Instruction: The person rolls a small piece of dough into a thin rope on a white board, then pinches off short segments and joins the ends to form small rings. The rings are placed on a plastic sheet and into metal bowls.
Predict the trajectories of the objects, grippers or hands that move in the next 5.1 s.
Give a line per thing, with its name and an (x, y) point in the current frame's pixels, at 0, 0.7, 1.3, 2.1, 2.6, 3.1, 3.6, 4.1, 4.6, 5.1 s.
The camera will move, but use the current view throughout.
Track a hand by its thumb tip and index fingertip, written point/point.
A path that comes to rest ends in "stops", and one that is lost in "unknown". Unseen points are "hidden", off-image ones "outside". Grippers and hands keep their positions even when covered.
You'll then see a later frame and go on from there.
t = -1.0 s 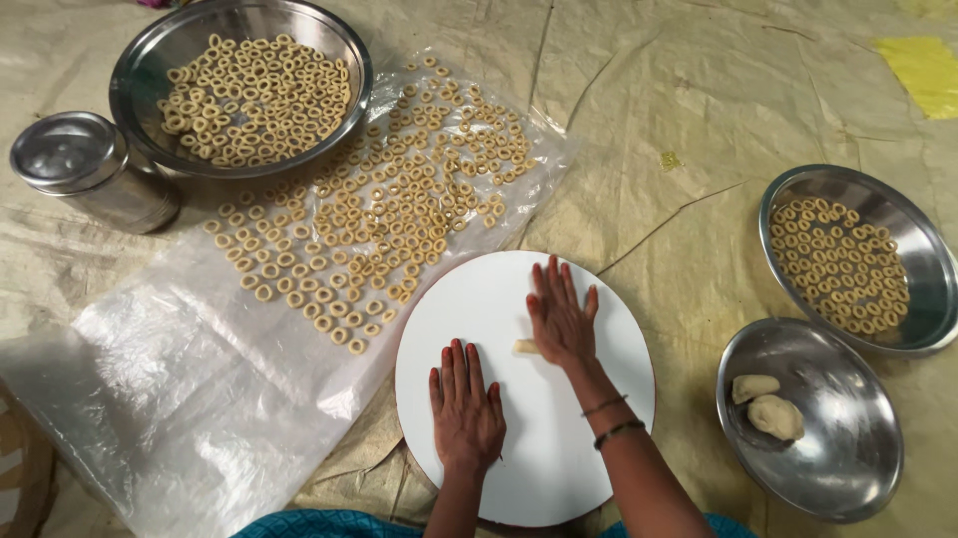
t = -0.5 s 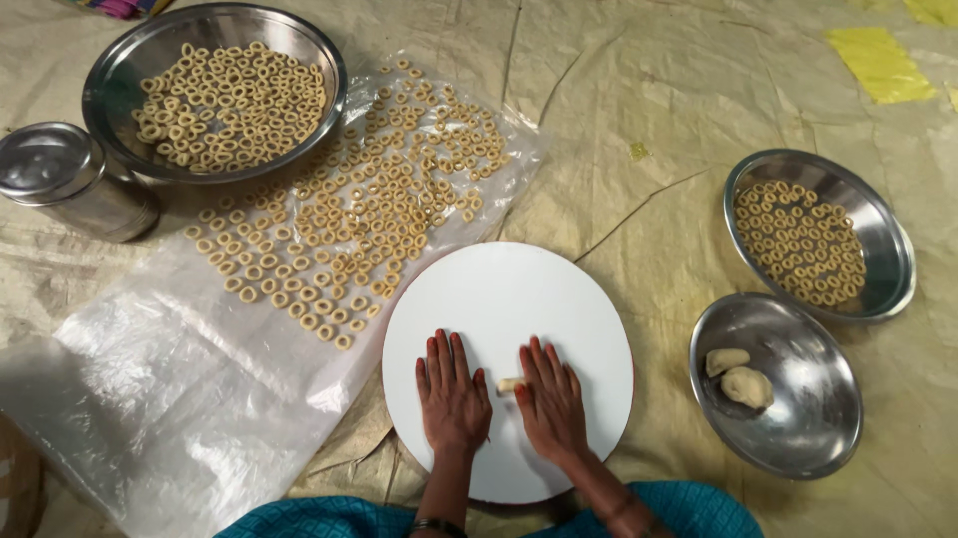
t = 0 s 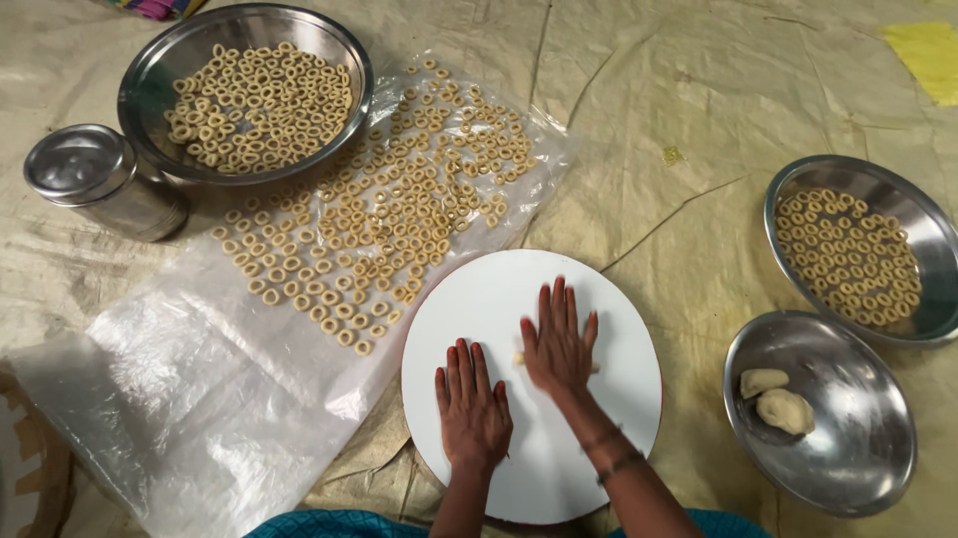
small dough rope: (555, 362) (549, 402) (544, 368) (545, 417) (542, 337) (542, 415) (562, 342) (537, 389) (573, 369) (563, 372)
left hand: (500, 383)/(471, 345) (487, 381)/(470, 346) (455, 328)/(441, 308) (456, 310)/(457, 292) (450, 308)/(455, 288) (459, 314)/(463, 294) (460, 309)/(464, 291) stops
right hand: (526, 319)/(549, 285) (508, 411)/(511, 371) (488, 340)/(502, 303) (485, 444)/(499, 397) (487, 277)/(503, 246) (476, 442)/(484, 395) (526, 297)/(534, 261) (489, 392)/(516, 353) (531, 344)/(543, 307) (519, 358)/(529, 324)

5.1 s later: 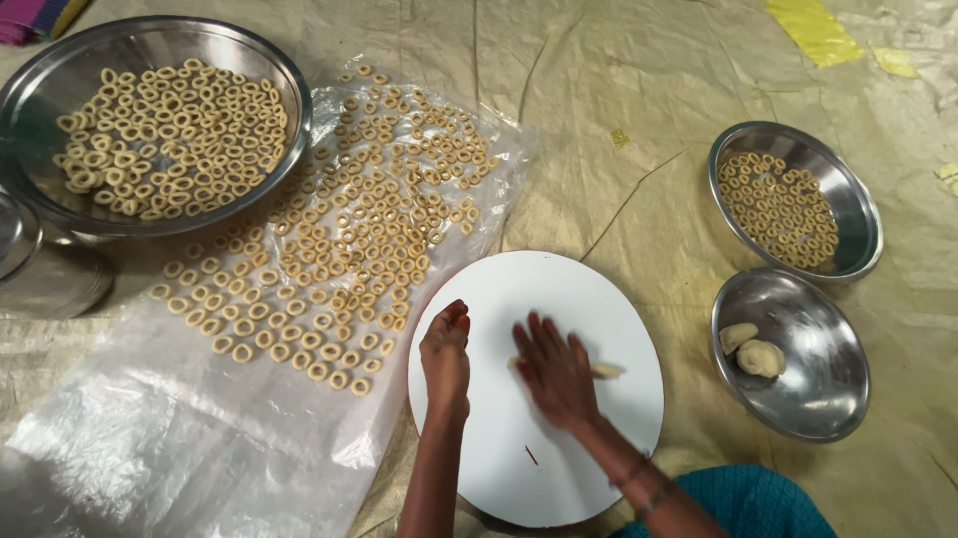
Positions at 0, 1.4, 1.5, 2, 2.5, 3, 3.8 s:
small dough rope: (566, 366) (530, 351) (534, 367) (543, 352) (546, 360) (554, 369) (547, 385)
right hand: (520, 361)/(521, 325) (533, 328)/(536, 289) (541, 362)/(542, 321) (549, 330)/(571, 296) (537, 357)/(527, 318) (529, 354)/(536, 314) (526, 391)/(529, 349)

